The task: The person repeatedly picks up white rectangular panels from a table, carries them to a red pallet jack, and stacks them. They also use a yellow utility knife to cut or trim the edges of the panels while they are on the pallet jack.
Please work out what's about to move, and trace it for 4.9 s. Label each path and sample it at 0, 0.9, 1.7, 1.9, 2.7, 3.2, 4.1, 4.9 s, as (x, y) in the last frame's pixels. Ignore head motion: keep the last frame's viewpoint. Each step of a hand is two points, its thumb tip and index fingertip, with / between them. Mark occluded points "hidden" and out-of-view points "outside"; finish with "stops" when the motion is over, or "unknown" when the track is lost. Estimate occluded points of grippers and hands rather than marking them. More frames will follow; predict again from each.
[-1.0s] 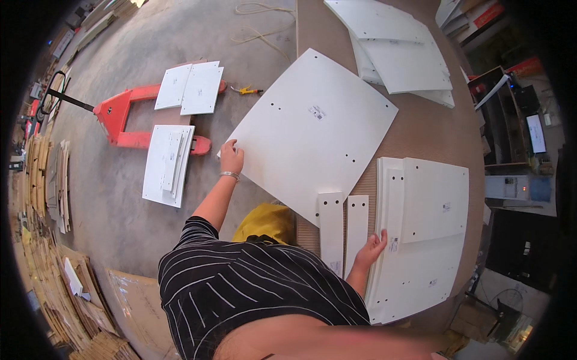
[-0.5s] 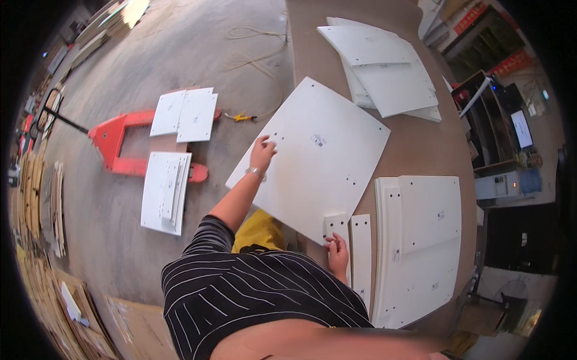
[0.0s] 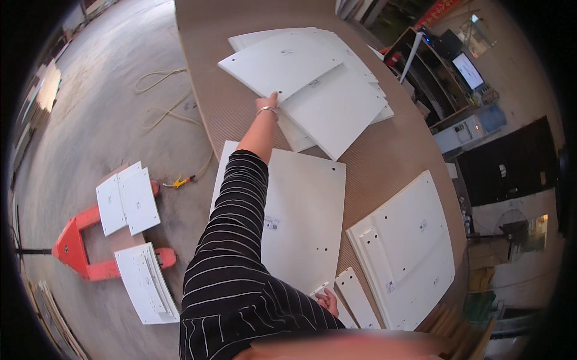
small white panel with corner holes: (281, 63) (349, 217) (427, 288) (424, 284) (435, 292) stops
small white panel with corner holes: (410, 225) (410, 225) (403, 215) (400, 214) (407, 222) (408, 209) stops
narrow white strip: (358, 301) (358, 301) (358, 301) (358, 301) (358, 301) (363, 311) (383, 282) (392, 289)
left hand: (274, 92)/(267, 100) (314, 276)/(316, 269) (376, 185)/(368, 172) (383, 185)/(369, 177) (379, 192)/(374, 178) (314, 295)/(315, 288) (361, 267)/(345, 253) (367, 250)/(344, 241)
right hand: (319, 300)/(324, 289) (360, 225)/(358, 216) (427, 308)/(424, 307) (424, 306)/(423, 306) (405, 307)/(418, 301) (349, 321)/(362, 306) (370, 290)/(383, 280) (383, 313)/(394, 307)

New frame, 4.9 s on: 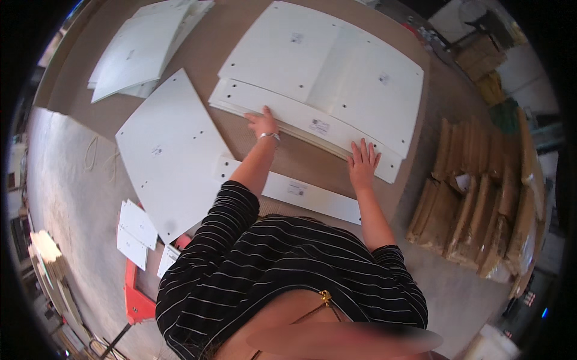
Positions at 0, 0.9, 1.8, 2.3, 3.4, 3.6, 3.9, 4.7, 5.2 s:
narrow white strip: (311, 121) (278, 115) stops
narrow white strip: (293, 190) (285, 179) (333, 125) stops
stack of white panels and strips: (169, 261) (169, 261) (169, 261) (169, 261) (169, 261) (177, 271) (175, 272) (150, 270) (171, 271)
left hand: (266, 107)/(243, 117) (219, 212)/(216, 207) (196, 262)/(204, 265) (157, 193)/(168, 195) (222, 289)/(230, 289) (222, 288)/(229, 283) (219, 293)/(225, 286) (174, 312)/(180, 309) (139, 287)/(141, 282)
right hand: (349, 156)/(353, 141) (292, 198)/(288, 178) (296, 166)/(293, 148) (234, 222)/(228, 207) (159, 233)/(161, 227) (152, 232)/(155, 223) (153, 232)/(156, 222) (151, 223)/(162, 218) (220, 270)/(230, 267)

